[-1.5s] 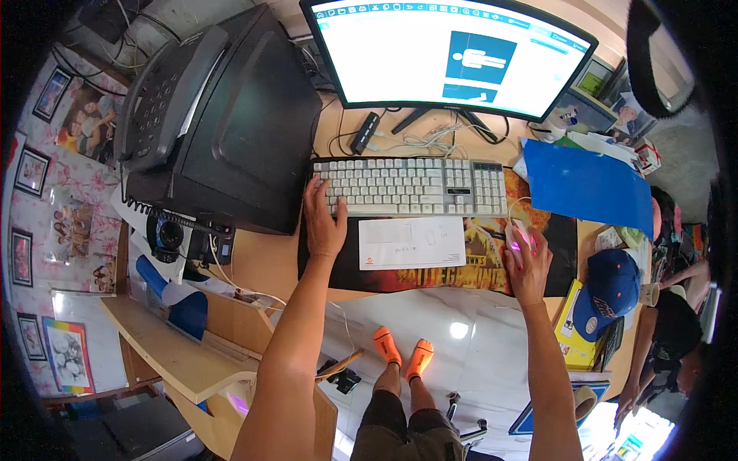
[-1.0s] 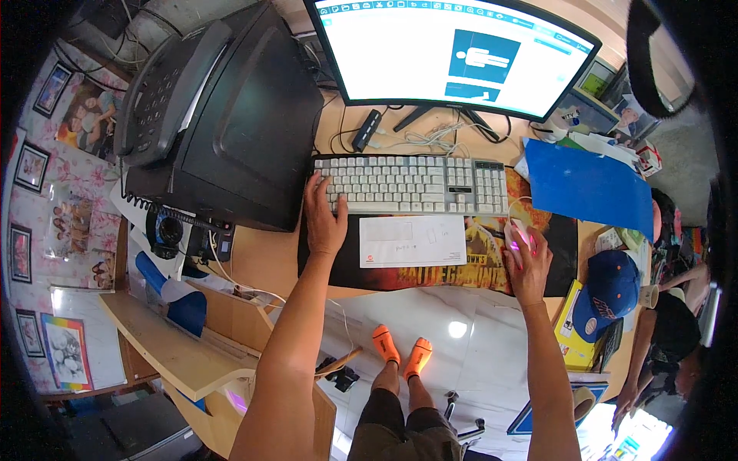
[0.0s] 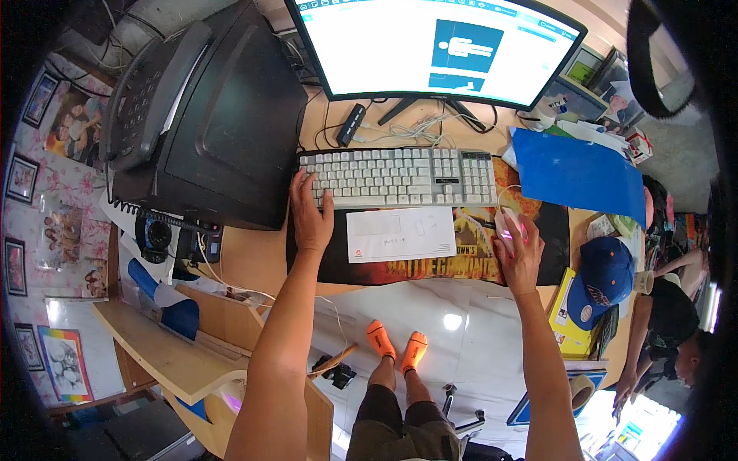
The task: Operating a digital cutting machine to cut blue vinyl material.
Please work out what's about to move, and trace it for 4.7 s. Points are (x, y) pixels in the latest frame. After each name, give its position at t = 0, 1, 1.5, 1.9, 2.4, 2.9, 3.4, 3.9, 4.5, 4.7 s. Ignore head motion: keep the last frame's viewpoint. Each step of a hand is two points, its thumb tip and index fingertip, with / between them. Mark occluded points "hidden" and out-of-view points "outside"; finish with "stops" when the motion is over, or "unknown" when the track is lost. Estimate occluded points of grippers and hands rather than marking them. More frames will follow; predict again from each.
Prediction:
right hand: (501, 242)/(509, 216) (500, 243)/(508, 218) (497, 210)/(496, 195) (483, 188)/(476, 174) (497, 208)/(493, 195) (483, 215)/(478, 200) (490, 186)/(484, 172) (481, 188)/(474, 171) (499, 215)/(499, 196) (501, 214)/(500, 197)

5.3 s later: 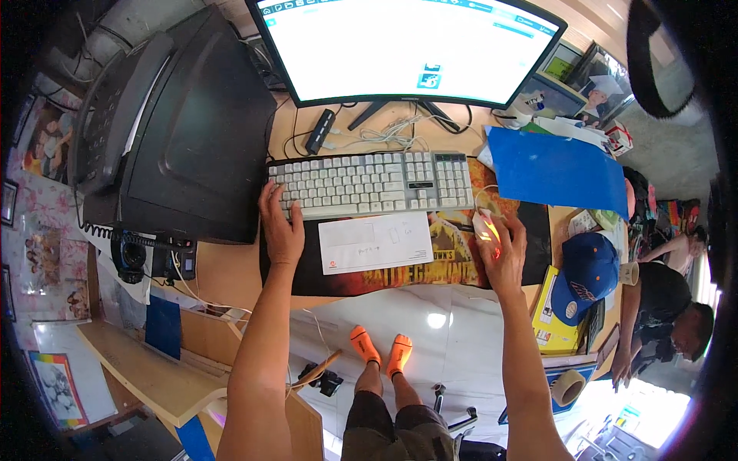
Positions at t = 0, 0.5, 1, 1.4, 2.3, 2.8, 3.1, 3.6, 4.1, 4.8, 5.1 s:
right hand: (485, 240)/(495, 215) (483, 243)/(488, 218) (481, 243)/(486, 220) stops

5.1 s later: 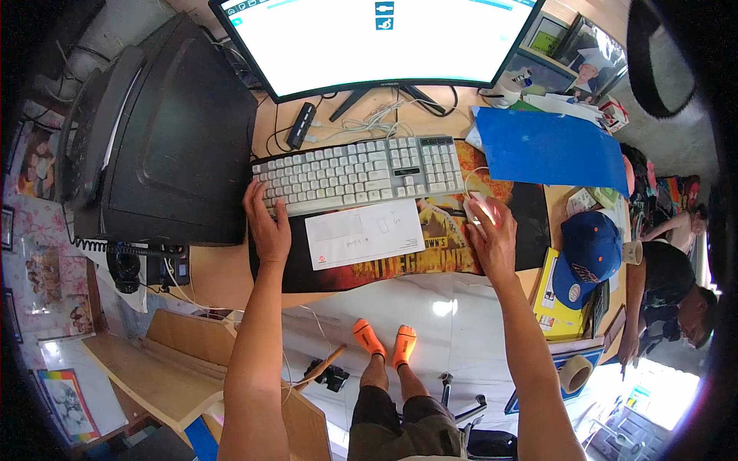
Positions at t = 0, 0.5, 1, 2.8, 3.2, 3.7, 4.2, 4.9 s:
left hand: (280, 199)/(265, 183) (279, 200)/(265, 183) (278, 200)/(264, 182) (276, 201)/(262, 184) (277, 199)/(264, 183) (311, 249)/(299, 229) (334, 448)/(323, 441) (233, 421)/(210, 424)
right hand: (472, 228)/(474, 204) (472, 228)/(473, 204) (472, 228)/(473, 204) (471, 225)/(475, 199) (473, 224)/(477, 199) (468, 226)/(475, 198) (482, 197)/(501, 175) (278, 412)/(279, 385)

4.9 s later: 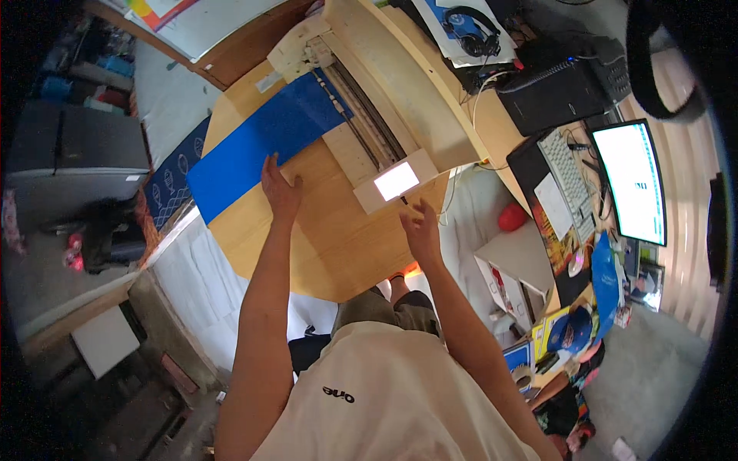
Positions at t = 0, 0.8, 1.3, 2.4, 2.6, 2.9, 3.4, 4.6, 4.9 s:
long blue vinyl sheet: (265, 141) (261, 143) (258, 147) (256, 212) (269, 220) (280, 205) (299, 220) (337, 235) (350, 240)
clear transfer film: hidden hidden hidden hidden hidden hidden hidden (604, 250) (647, 272)
left hand: (294, 177)/(270, 156) (296, 159)/(272, 132) (289, 158)/(264, 122) (277, 248)/(275, 203) (300, 264)/(308, 224) (324, 255)/(333, 226) (302, 233)/(297, 213) (347, 299)/(346, 286) (370, 302)/(369, 290)
right hand: (400, 214)/(419, 201) (406, 189)/(427, 194) (413, 211)/(430, 211) (331, 238)/(343, 206) (364, 277)/(363, 242) (381, 287)/(393, 264) (441, 279)/(450, 273) (602, 256)/(600, 257) (654, 285)/(652, 286)

